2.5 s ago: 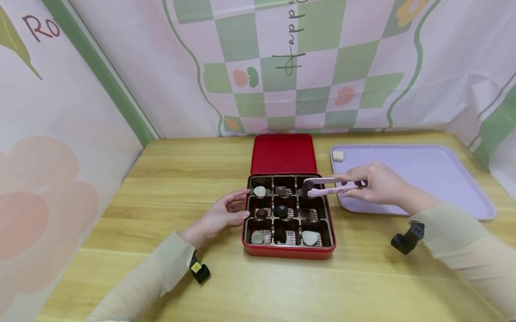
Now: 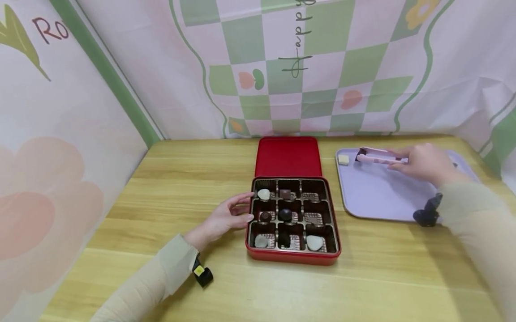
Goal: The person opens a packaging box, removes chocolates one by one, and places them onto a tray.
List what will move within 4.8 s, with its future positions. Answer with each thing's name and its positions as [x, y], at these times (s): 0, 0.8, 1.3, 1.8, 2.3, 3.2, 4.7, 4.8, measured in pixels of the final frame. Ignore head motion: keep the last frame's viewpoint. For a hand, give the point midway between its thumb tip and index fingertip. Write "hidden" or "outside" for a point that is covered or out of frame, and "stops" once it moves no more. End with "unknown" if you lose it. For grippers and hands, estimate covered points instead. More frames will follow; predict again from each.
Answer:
pink plastic tongs: [387, 157] [386, 160] [390, 158] [392, 152] [396, 152] [383, 172] [344, 213] [344, 215]
right hand: [398, 159] [397, 162] [401, 160] [404, 156] [411, 159] [396, 179] [354, 214] [353, 217]

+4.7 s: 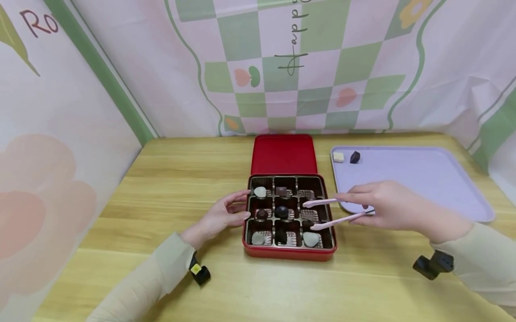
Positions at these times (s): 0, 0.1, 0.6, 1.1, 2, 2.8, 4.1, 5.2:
pink plastic tongs: [340, 209] [340, 212] [338, 218] [338, 218] [338, 219] [336, 225] [329, 227] [332, 222]
right hand: [350, 211] [349, 213] [349, 218] [350, 218] [351, 218] [348, 225] [339, 227] [345, 222]

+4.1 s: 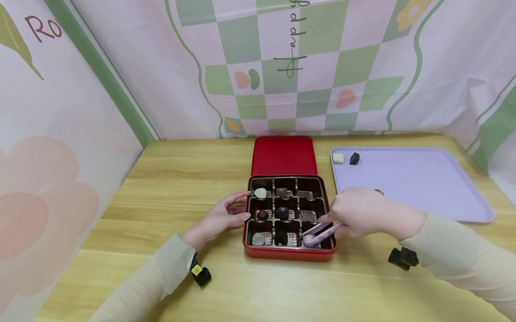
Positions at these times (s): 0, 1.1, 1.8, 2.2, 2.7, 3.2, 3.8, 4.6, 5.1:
pink plastic tongs: [329, 227] [331, 222] [333, 219] [333, 215] [335, 206] [344, 194] [361, 177] [387, 157] [394, 153]
white heart-shaped chocolate: [310, 240] [310, 233] [309, 228] [308, 221] [309, 210] [317, 196] [333, 177] [360, 154] [370, 149]
right hand: [338, 227] [344, 222] [347, 220] [347, 216] [347, 207] [357, 197] [374, 182] [403, 160] [410, 154]

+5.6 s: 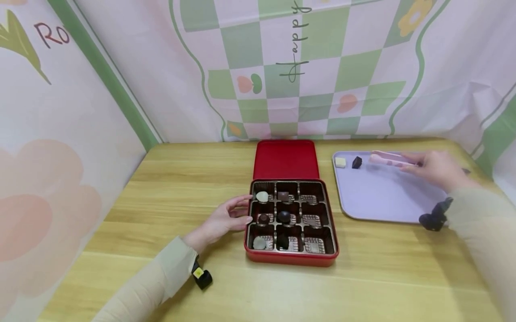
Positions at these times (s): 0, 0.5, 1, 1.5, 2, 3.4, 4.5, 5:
pink plastic tongs: [397, 160] [395, 162] [396, 162] [398, 159] [403, 157] [378, 158] [325, 171] [318, 180]
right hand: [410, 161] [408, 163] [407, 164] [411, 161] [416, 161] [389, 164] [335, 174] [327, 182]

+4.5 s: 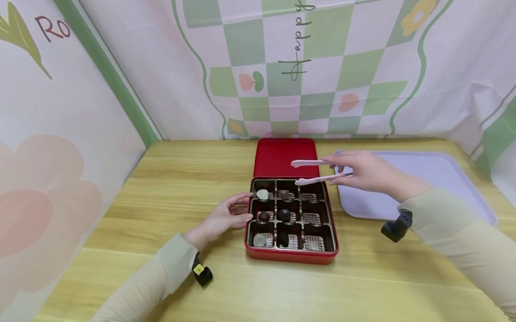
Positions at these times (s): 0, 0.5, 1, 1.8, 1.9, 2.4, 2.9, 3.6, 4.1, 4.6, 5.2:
pink plastic tongs: [326, 170] [318, 179] [310, 183] [304, 183] [303, 183] [298, 185] [298, 185] [300, 186] [303, 187] [306, 182] [321, 179]
brown square chocolate: [283, 194] [283, 194] [283, 194] [283, 194] [283, 194] [283, 194] [283, 194] [282, 194] [283, 191] [284, 183] [299, 179]
right hand: [336, 173] [328, 180] [321, 185] [315, 186] [313, 187] [309, 190] [308, 191] [307, 188] [314, 187] [316, 182] [333, 180]

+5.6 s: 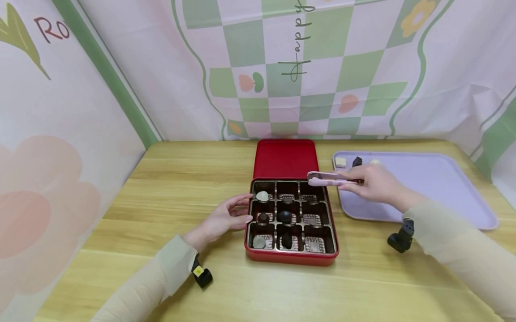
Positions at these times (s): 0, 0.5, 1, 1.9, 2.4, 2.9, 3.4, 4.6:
pink plastic tongs: [335, 178] [363, 176] [369, 175] [364, 175] [366, 170] [366, 165] [365, 162] [331, 184]
brown square chocolate: [313, 177] [341, 173] [347, 171] [343, 175] stops
right hand: [349, 181] [375, 179] [382, 177] [377, 177] [380, 172] [381, 168] [379, 166] [343, 187]

